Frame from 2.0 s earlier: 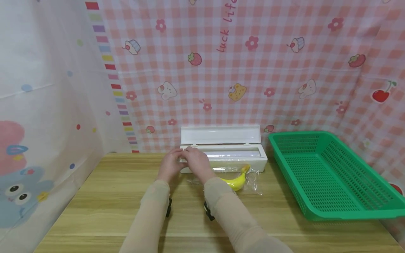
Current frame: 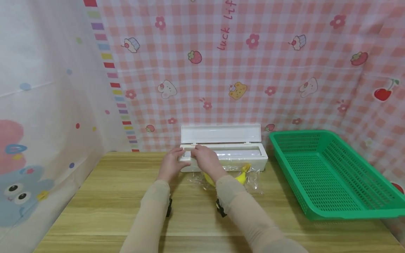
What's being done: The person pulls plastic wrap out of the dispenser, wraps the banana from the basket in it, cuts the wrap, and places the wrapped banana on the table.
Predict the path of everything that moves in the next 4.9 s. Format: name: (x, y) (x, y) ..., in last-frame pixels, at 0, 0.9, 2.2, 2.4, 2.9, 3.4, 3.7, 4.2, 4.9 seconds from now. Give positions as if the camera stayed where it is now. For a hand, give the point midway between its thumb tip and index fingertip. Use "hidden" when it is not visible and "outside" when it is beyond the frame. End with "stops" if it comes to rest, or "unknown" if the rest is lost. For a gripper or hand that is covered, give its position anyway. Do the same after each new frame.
right hand: (194, 156) (202, 155) (209, 156) (210, 156) (213, 156) (216, 156) stops

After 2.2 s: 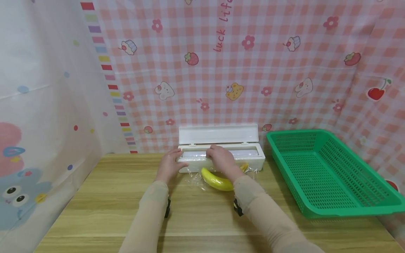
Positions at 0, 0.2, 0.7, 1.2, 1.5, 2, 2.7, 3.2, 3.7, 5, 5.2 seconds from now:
right hand: (207, 156) (208, 156) (211, 156) (214, 156) (214, 156) (215, 156) stops

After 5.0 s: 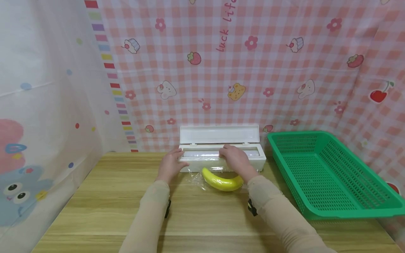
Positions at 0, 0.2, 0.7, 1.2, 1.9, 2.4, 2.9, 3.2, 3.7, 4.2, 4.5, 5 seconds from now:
right hand: (219, 156) (219, 156) (219, 156) (219, 156) (221, 156) (222, 156) (224, 156) (227, 156) (233, 156) (238, 156) stops

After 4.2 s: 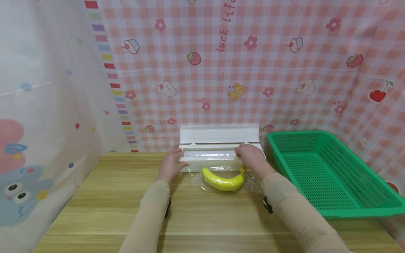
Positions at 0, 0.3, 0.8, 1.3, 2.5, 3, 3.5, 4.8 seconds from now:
right hand: (238, 155) (239, 155) (241, 155) (243, 155) (254, 155) (252, 155) (252, 155) (254, 153)

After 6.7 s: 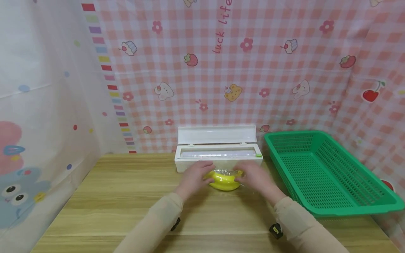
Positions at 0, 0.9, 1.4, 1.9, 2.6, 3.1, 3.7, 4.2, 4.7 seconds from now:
yellow banana: (223, 183) (222, 185) (220, 191) (219, 193) stops
clear plastic wrap sheet: (223, 176) (222, 180) (220, 185) stops
left hand: (213, 171) (214, 178) (211, 183) (209, 186) (199, 171) (192, 171) (193, 172) (192, 173) (190, 175)
right hand: (232, 173) (227, 180) (225, 185) (225, 187) (235, 175) (242, 170) (238, 170) (237, 171) (239, 174)

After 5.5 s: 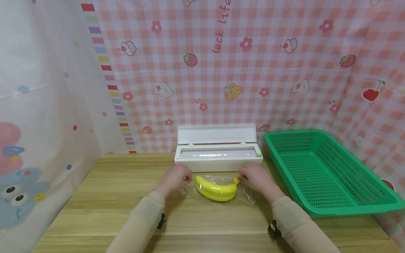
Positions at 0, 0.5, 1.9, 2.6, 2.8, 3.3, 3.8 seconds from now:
yellow banana: (217, 193) (217, 193) (215, 194) (215, 200) (215, 203) stops
clear plastic wrap sheet: (217, 186) (217, 187) (215, 189) (215, 195) (216, 197) (218, 199) (214, 208)
left hand: (189, 179) (188, 178) (205, 185) (203, 196) (203, 200) (211, 199) (204, 190)
right hand: (241, 176) (240, 176) (221, 188) (222, 197) (224, 197) (227, 199) (224, 197)

